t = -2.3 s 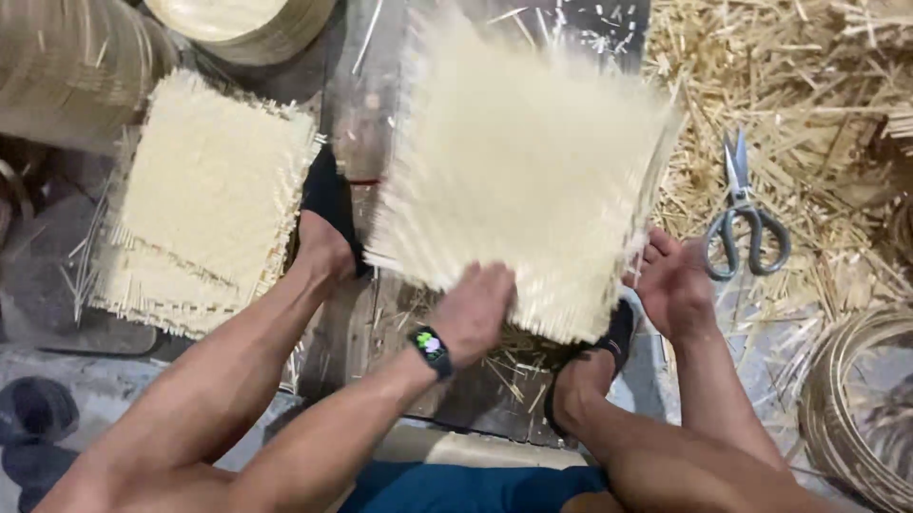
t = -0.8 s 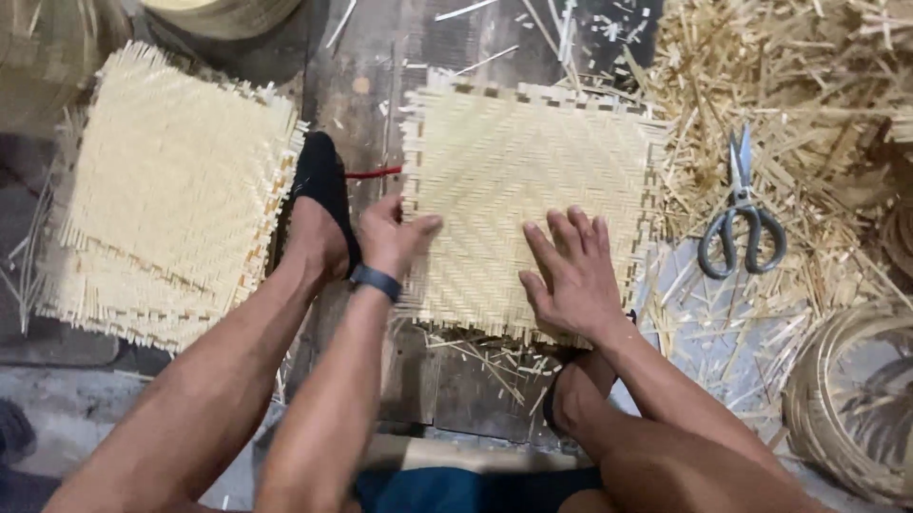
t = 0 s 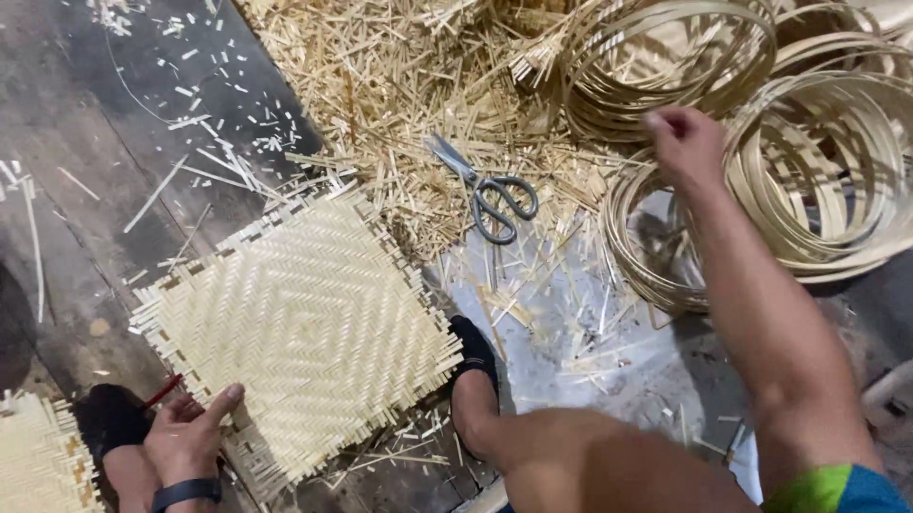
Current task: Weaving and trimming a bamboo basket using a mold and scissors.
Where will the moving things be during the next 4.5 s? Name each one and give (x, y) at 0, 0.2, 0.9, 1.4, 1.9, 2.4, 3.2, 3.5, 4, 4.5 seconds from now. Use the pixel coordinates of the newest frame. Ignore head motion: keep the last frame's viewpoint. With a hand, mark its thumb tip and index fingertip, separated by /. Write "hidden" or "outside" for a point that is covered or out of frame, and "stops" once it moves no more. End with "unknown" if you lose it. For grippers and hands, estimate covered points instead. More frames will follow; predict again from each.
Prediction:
woven bamboo mat: (300, 331) (308, 330) (307, 350) stops
bamboo hoop: hidden (705, 62) (831, 67) (545, 223) (356, 277) (262, 316) (337, 322) (336, 313) (344, 310) (342, 321)
left hand: (232, 390)/(199, 400) (237, 392)/(173, 401) (374, 336)/(354, 311) (304, 295)/(374, 290) (112, 374)/(158, 371) (60, 431)/(87, 435) (245, 387)/(233, 377) (252, 374)/(240, 371) (262, 372)/(253, 372) (253, 370)/(235, 368)
right hand: (650, 122)/(652, 119) (622, 49)/(630, 60) outside/(902, 18) (651, 311)/(618, 302) (509, 209)/(499, 207) (378, 225)/(362, 197) (407, 270)/(406, 249) (410, 259)/(414, 249) (415, 257)/(420, 247) (409, 272)/(418, 249)

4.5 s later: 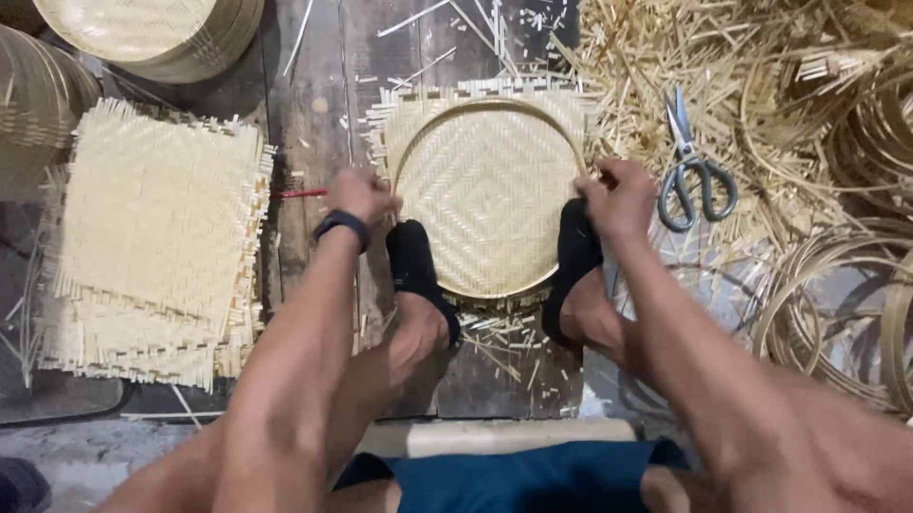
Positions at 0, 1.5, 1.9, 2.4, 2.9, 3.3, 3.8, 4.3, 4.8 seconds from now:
woven bamboo mat: (488, 192) (498, 233) (490, 191) (482, 203) (491, 189) (495, 192) (504, 191) (515, 199) (509, 205)
bamboo hoop: (489, 197) (498, 233) (490, 191) (482, 203) (496, 206) (501, 206) (498, 197) (509, 201) (508, 196)
round wooden mold: hidden hidden hidden hidden (497, 210) (502, 207) (499, 197) (511, 200) (509, 195)
gray scissors: (692, 164) (692, 164) (692, 164) (692, 164) (692, 164) (680, 175) (649, 202) (619, 168) (607, 165)
left hand: (398, 197)/(384, 188) (438, 133)/(426, 124) (349, 176)/(347, 181) (355, 185)/(385, 184) (397, 165)/(384, 170) (532, 159)/(448, 166) (551, 212)/(517, 148) (552, 235)/(540, 161) (528, 253)/(547, 182)
right hand: (580, 183)/(598, 167) (580, 150)/(580, 167) (752, 127)/(770, 147) (602, 165)/(570, 185) (618, 192)/(614, 189) (671, 219)/(699, 197) (639, 211)/(667, 195) (603, 188)/(638, 168) (613, 192)/(640, 185)

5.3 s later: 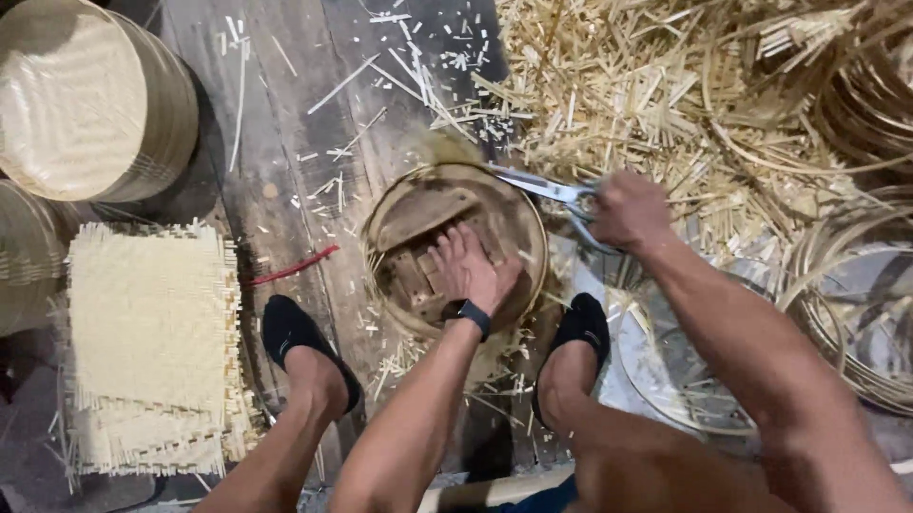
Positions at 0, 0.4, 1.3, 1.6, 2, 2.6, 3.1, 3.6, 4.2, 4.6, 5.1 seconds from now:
woven bamboo mat: (454, 245) (457, 251) (456, 260) (462, 258) (461, 257) (464, 261) (463, 242) (452, 251) (468, 262) stops
bamboo hoop: (454, 252) (457, 258) (465, 256) (466, 255) (466, 254) (472, 267) (468, 253) (455, 262) (468, 262) stops
round wooden mold: (454, 252) (457, 257) (465, 256) (466, 255) (466, 257) (470, 268) (466, 254) (454, 263) (468, 263) stops
gray scissors: (571, 197) (563, 198) (562, 191) (549, 186) (587, 189) (547, 206) (572, 202) (556, 205) (544, 198) (539, 190) (529, 188)
left hand: (511, 254)/(453, 224) (512, 274)/(462, 226) (477, 318)/(488, 256) (477, 299)/(492, 254) (521, 239)/(443, 211) (526, 312)/(500, 229) (505, 310)/(505, 251) (523, 274)/(469, 230) (519, 312)/(494, 249) (492, 320)/(497, 265) (538, 261)/(459, 218)
right hand: (592, 218)/(611, 208) (589, 215)/(605, 202) (594, 214)/(607, 198) (587, 201)/(593, 193) (594, 208)/(624, 182) (577, 220)/(605, 200) (614, 220)/(622, 200) (584, 213)/(598, 195) (564, 210)/(594, 187) (572, 207)/(596, 182) (543, 210)/(584, 183)

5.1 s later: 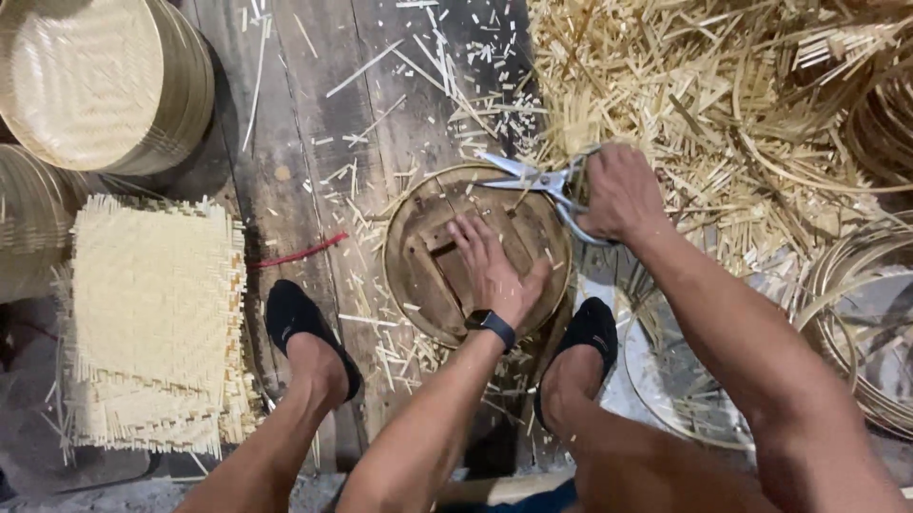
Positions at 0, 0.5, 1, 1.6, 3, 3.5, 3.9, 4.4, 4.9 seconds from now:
woven bamboo mat: (478, 256) (475, 263) (474, 261) (478, 266) (477, 271) (480, 252) (482, 241) (477, 257) (489, 227)
bamboo hoop: (478, 256) (475, 263) (474, 261) (478, 266) (477, 271) (480, 252) (482, 241) (477, 257) (493, 232)
round wooden mold: (478, 258) (475, 264) (474, 262) (479, 266) (477, 276) (483, 248) (488, 232) (486, 240) (537, 223)
gray scissors: (549, 184) (577, 205) (582, 194) (568, 192) (667, 172) stops
left hand: (551, 258)/(474, 210) (526, 292)/(485, 223) (528, 292)/(485, 223) (506, 327)/(507, 249) (409, 222)/(403, 219) (399, 263)/(399, 273) (439, 298)/(427, 300) (441, 306)/(431, 309) (450, 297)/(420, 248)
right hand: (560, 206)/(604, 180) (579, 235)/(617, 202) (583, 221)/(619, 196) (590, 214)/(622, 200) (575, 303)/(592, 306) (573, 261)/(576, 260) (573, 262)/(576, 261) (565, 268)/(597, 242) (573, 214)/(544, 209)

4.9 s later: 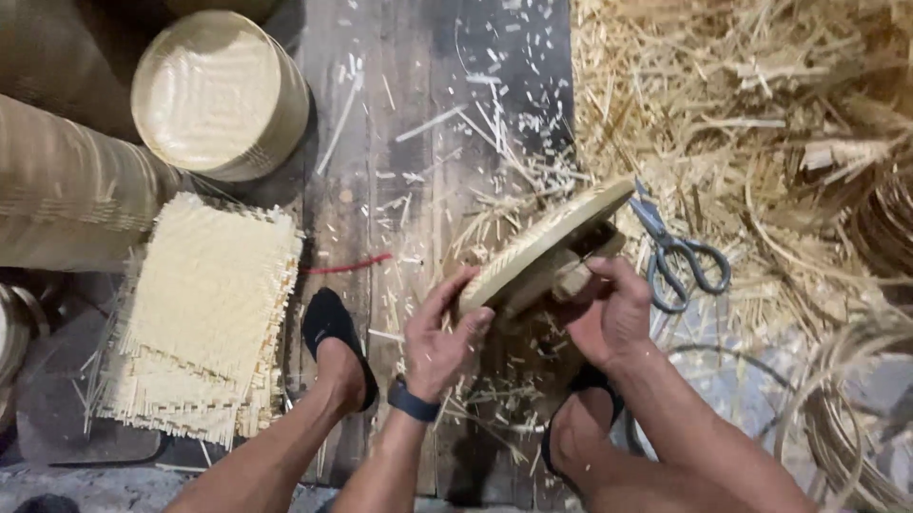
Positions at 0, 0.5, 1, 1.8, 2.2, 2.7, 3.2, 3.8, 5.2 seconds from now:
woven bamboo mat: (545, 245) (462, 218) (464, 217) (294, 124) (180, 105) (206, 130) stops
bamboo hoop: (548, 249) (462, 218) (464, 217) (294, 124) (180, 105) (206, 130) stops
round wooden mold: (564, 268) (691, 297) (682, 317) (546, 289) (540, 301) (541, 290) (510, 277) hidden hidden
woven bamboo mat: (211, 288) (211, 288) (211, 288) (211, 288) (211, 288) (211, 288) (188, 272) (503, 268) (485, 272)
left hand: (490, 312)/(470, 269) (380, 209)/(379, 211) (571, 257)/(522, 213) (325, 197)/(333, 198) (228, 169)/(238, 152) (276, 227)/(211, 183) (204, 296)/(207, 294) (458, 336)/(448, 308) (416, 294)/(403, 285)
right hand: (599, 259)/(573, 255) (707, 318)/(677, 300) (708, 354)/(676, 335) (616, 300)/(583, 284) (642, 331)/(604, 328) (601, 322)/(591, 327) (572, 349)/(571, 373) (572, 297)/(579, 297) (515, 314)/(517, 274)

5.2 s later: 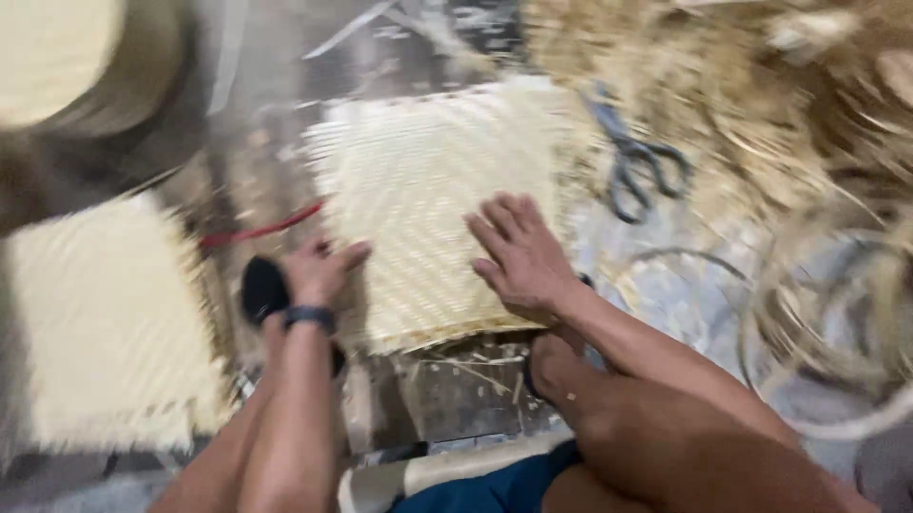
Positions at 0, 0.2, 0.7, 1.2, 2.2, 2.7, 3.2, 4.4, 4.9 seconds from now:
woven bamboo mat: (439, 214) (450, 212) (449, 214) (449, 214) (449, 214) (449, 214) (449, 214) (461, 237) (462, 240)
bamboo hoop: (830, 335) (830, 335) outside (486, 182) (442, 219) (446, 219) (447, 221) (459, 232) (461, 242)
left hand: (364, 248)/(346, 239) (367, 247)/(341, 241) (369, 240)/(296, 209) (296, 176)/(339, 173) (351, 222)/(340, 201) (351, 219)/(340, 201) (351, 222)/(346, 215) (443, 124)/(439, 143) (404, 122)/(406, 135)
right hand: (480, 259)/(477, 213) (671, 219)/(693, 192) (805, 336)/(802, 343) (670, 269)/(632, 212) (542, 196)/(549, 176) (545, 199)/(552, 188) (549, 203)/(554, 197) (479, 121)/(485, 149) (536, 141)/(530, 153)

